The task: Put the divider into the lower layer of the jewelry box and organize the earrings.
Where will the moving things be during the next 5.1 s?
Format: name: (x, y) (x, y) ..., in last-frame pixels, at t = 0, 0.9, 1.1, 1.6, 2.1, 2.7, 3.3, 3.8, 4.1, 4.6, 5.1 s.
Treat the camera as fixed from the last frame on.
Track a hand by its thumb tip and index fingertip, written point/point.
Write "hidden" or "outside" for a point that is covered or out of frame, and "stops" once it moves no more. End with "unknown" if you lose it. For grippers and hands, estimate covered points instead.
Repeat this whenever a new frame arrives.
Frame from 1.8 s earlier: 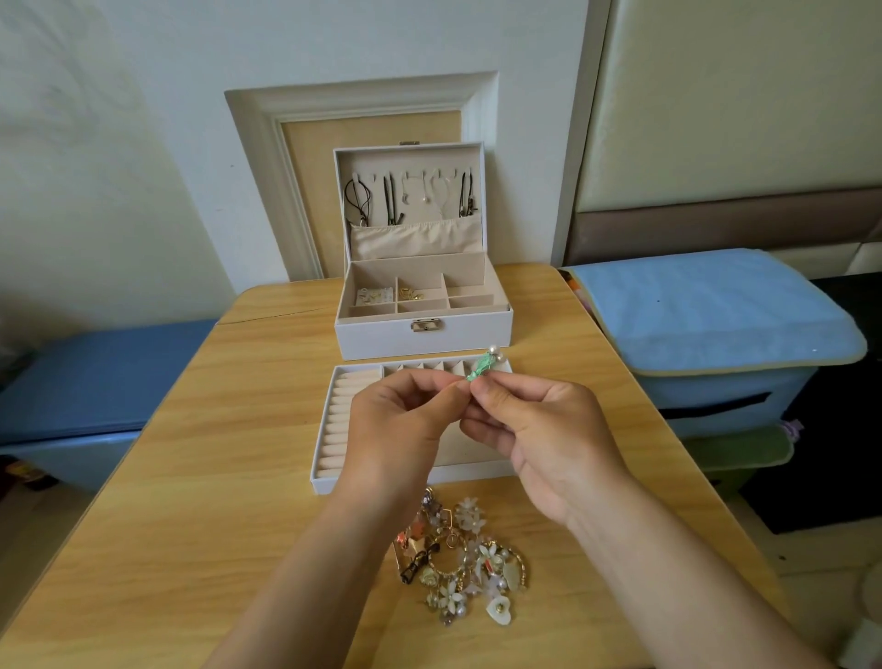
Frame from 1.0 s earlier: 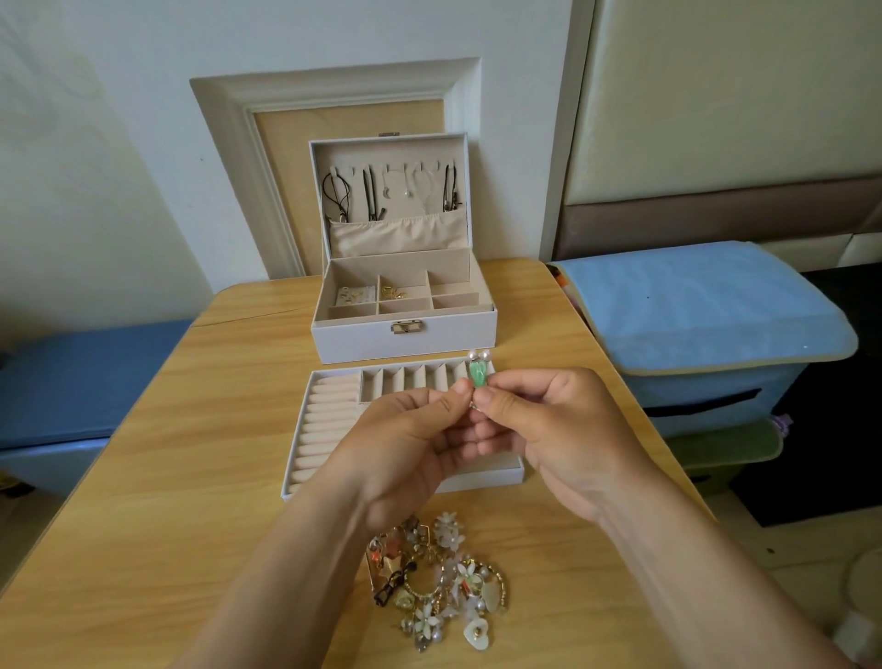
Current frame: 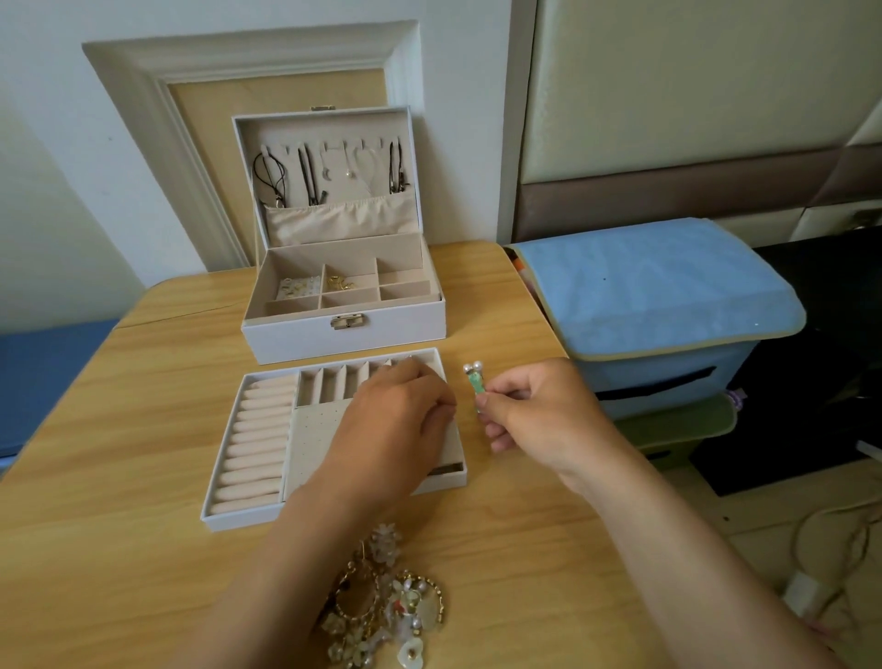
green earrings with pearls: (475, 381) (374, 382) (357, 392) (313, 416) (315, 420) (319, 419) (323, 418) (328, 419) (334, 419) (325, 418) (325, 417)
beige tray cover flap: (345, 440) (181, 435) (186, 434) (212, 472) (147, 476) stops
left hand: (444, 405)/(453, 408) (180, 336)/(214, 303) (107, 371)/(147, 345) (206, 410)/(224, 402) (291, 422)/(301, 423) (296, 417)/(318, 407) (297, 424)/(323, 404) (314, 428)/(339, 418) (319, 427)/(342, 416) (296, 433)/(334, 422) (302, 431)/(333, 422)
right hand: (481, 397)/(476, 402) (379, 392)/(381, 409) (375, 396)/(384, 422) (342, 413)/(331, 418) (346, 413)/(337, 420) (344, 411)/(329, 421) (373, 401)/(334, 395) (364, 406)/(328, 414) (371, 413)/(341, 412) (352, 432)/(334, 421) (357, 422)/(331, 432)

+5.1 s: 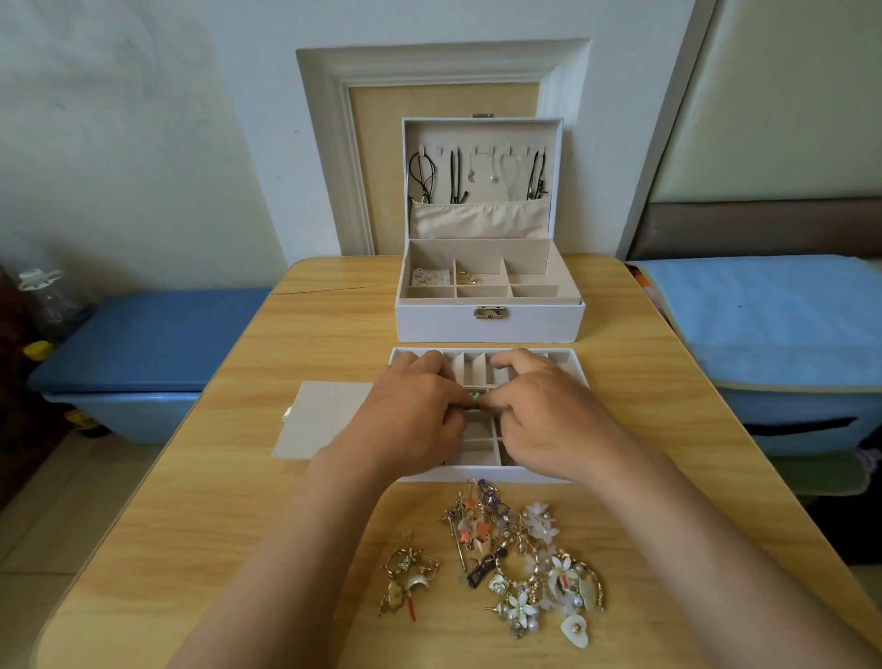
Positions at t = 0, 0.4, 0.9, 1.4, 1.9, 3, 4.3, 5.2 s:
long metal bar earring: (458, 543) (458, 543) (458, 543) (458, 543) (458, 543) (458, 543) (442, 509) (420, 510)
left hand: (458, 404)/(476, 403) (458, 408)/(478, 404) (458, 407)/(470, 407) (457, 404)/(473, 402) (446, 403)/(463, 391) (438, 519)/(462, 494) (417, 486)/(431, 495) (413, 508)/(429, 499)
right hand: (507, 405)/(475, 412) (503, 414)/(473, 404) (509, 409)/(478, 403) (506, 410)/(472, 398) (526, 398)/(484, 376) (554, 487)/(525, 488) (560, 487)/(535, 490) (480, 551)/(466, 560)

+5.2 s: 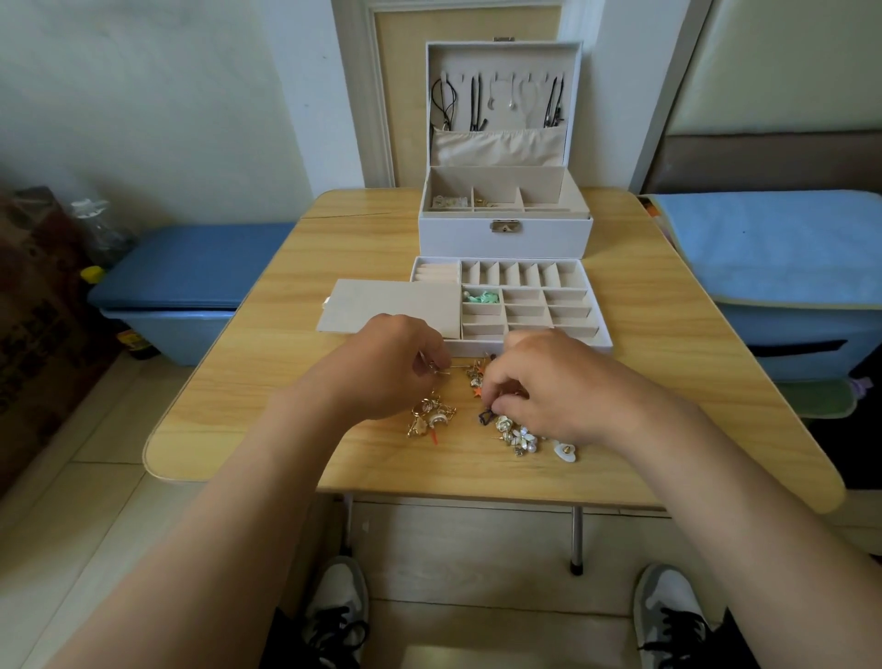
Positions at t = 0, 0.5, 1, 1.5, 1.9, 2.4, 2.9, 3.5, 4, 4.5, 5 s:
long metal bar earring: (441, 371) (451, 363) (464, 359) (462, 359) (463, 359) (460, 360) (456, 363) (455, 363) (446, 373) stops
dark bow earring: (488, 414) (509, 358) (533, 357) (562, 376) (568, 381) (577, 388) stops
pale flower cluster earring: (540, 383) (540, 383) (540, 383) (540, 383) (539, 383) (564, 379) (591, 373) (596, 382) stops
left hand: (435, 371)/(448, 365) (434, 367)/(449, 361) (449, 358)/(469, 353) (449, 354)/(468, 349) (447, 358)/(466, 349) (437, 358)/(464, 358) (438, 360)/(460, 361) (439, 357)/(466, 358) (431, 347)/(456, 346) (457, 359)/(474, 348) (432, 366)/(451, 369)
right hand: (491, 397)/(479, 405) (520, 351)/(512, 359) (550, 352)/(534, 358) (576, 365)/(564, 370) (539, 378)/(534, 376) (581, 339)/(575, 357) (605, 330)/(598, 343) (605, 347)/(596, 360) (577, 354)/(570, 365) (503, 350)/(496, 360) (493, 363)/(493, 368)

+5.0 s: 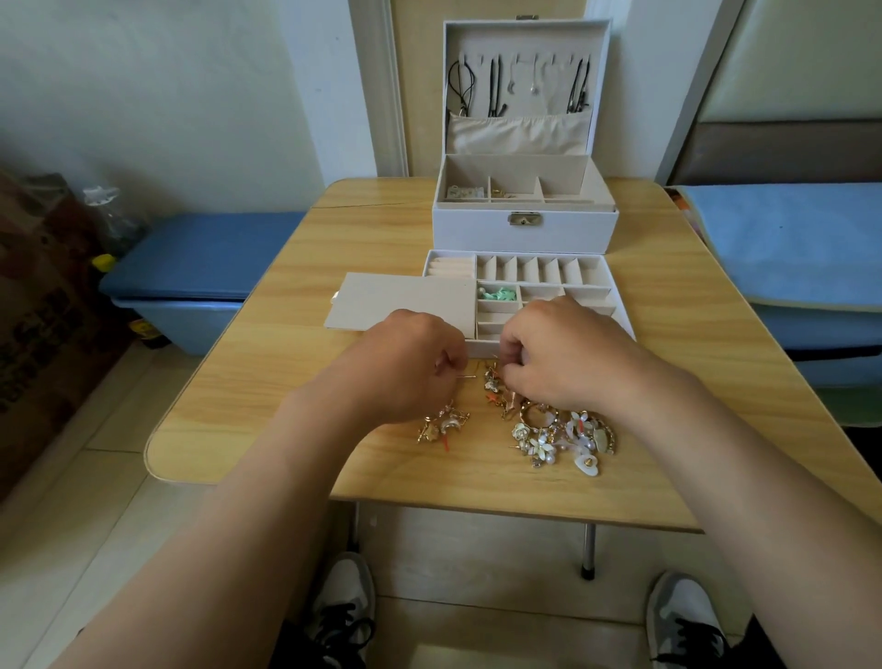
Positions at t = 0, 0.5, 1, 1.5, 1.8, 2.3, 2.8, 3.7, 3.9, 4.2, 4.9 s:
small gold dangling earrings: (511, 356) (520, 347) (533, 334) (507, 329) (499, 330) (525, 315) (543, 316) (546, 282) (541, 283) (538, 291) (539, 301)
left hand: (444, 367)/(464, 370) (460, 337)/(479, 332) (515, 335)/(520, 313) (481, 309)/(490, 291) (473, 304)/(485, 286) (511, 300)/(516, 286) (538, 294)/(548, 257) (535, 253)/(538, 259) (528, 254)/(534, 256) (531, 263)/(538, 266) (515, 270)/(535, 272)
right hand: (509, 366)/(509, 371) (524, 327)/(524, 342) (539, 318)/(538, 327) (525, 328)/(532, 332) (519, 336)/(522, 343) (530, 303)/(535, 297) (539, 294)/(556, 292) (609, 266)/(589, 257) stops

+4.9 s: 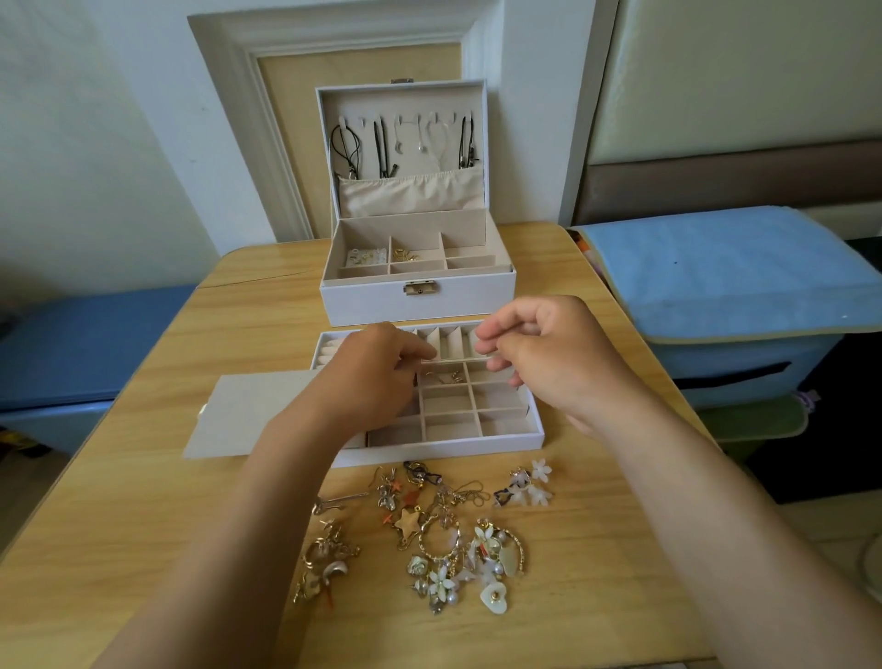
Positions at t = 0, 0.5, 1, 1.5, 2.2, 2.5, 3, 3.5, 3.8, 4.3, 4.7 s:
beige tray cover flap: (265, 410) (265, 410) (265, 410) (301, 405) (444, 340) (469, 383) (466, 395) (461, 395) (466, 398) (466, 397) (420, 404)
left hand: (409, 352)/(434, 349) (402, 363)/(430, 359) (393, 355)/(417, 349) (254, 388)/(225, 369) (440, 392)/(431, 355) (476, 426)/(458, 395) (475, 423)/(472, 407) (471, 424)/(458, 373) (472, 422)/(465, 373) (468, 424)/(461, 373) (382, 422)/(396, 400)
right hand: (508, 342)/(477, 337) (511, 351)/(472, 351) (513, 351)/(476, 350) (474, 367)/(435, 379) (510, 359)/(469, 362) (539, 358)/(520, 370) (528, 383)/(508, 386) (521, 378)/(497, 342) (511, 383)/(502, 365) (510, 389)/(498, 351) (497, 385)/(478, 362)

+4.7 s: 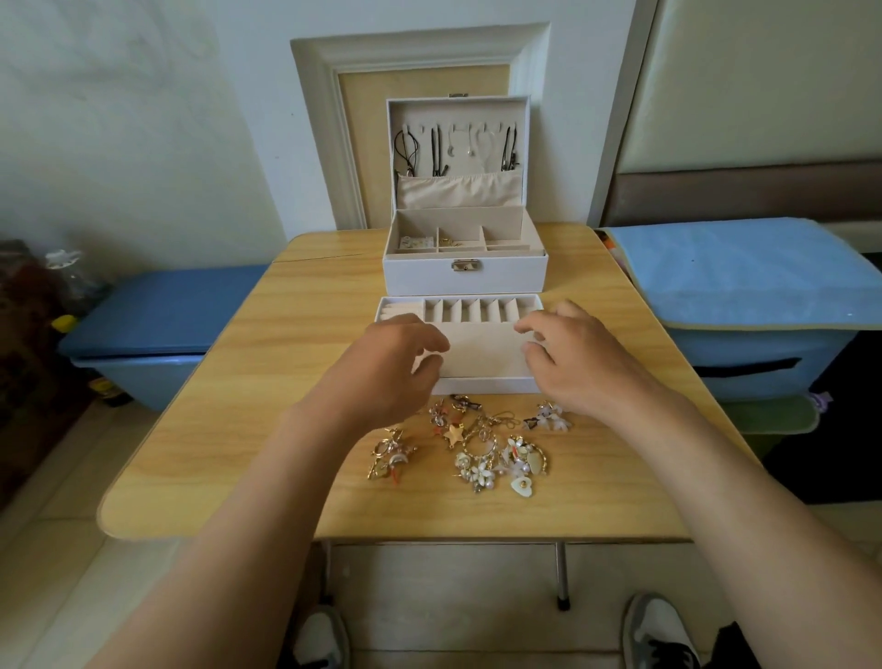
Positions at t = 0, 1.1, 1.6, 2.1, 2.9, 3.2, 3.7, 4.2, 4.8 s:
long metal bar earring: hidden (397, 394) (399, 378) (399, 380) (407, 349) (421, 317) (423, 310) (430, 303) (476, 297)
long metal bar earring: hidden hidden hidden (433, 386) (455, 348) (473, 325) (487, 312) (483, 307) (489, 305)
left hand: (436, 356)/(448, 343) (372, 397)/(379, 400) (372, 379)/(382, 377) (376, 370)/(382, 366) (391, 343)/(395, 332) (404, 306)/(415, 300) (416, 290)/(429, 285) (420, 286)/(432, 282) (462, 290)/(466, 279)
right hand: (529, 335)/(514, 320) (469, 382)/(454, 390) (435, 408)/(431, 419) (452, 384)/(448, 384) (470, 365)/(458, 341) (486, 329)/(471, 310) (498, 311)/(484, 294) (496, 305)/(478, 290) (493, 295)/(484, 297)

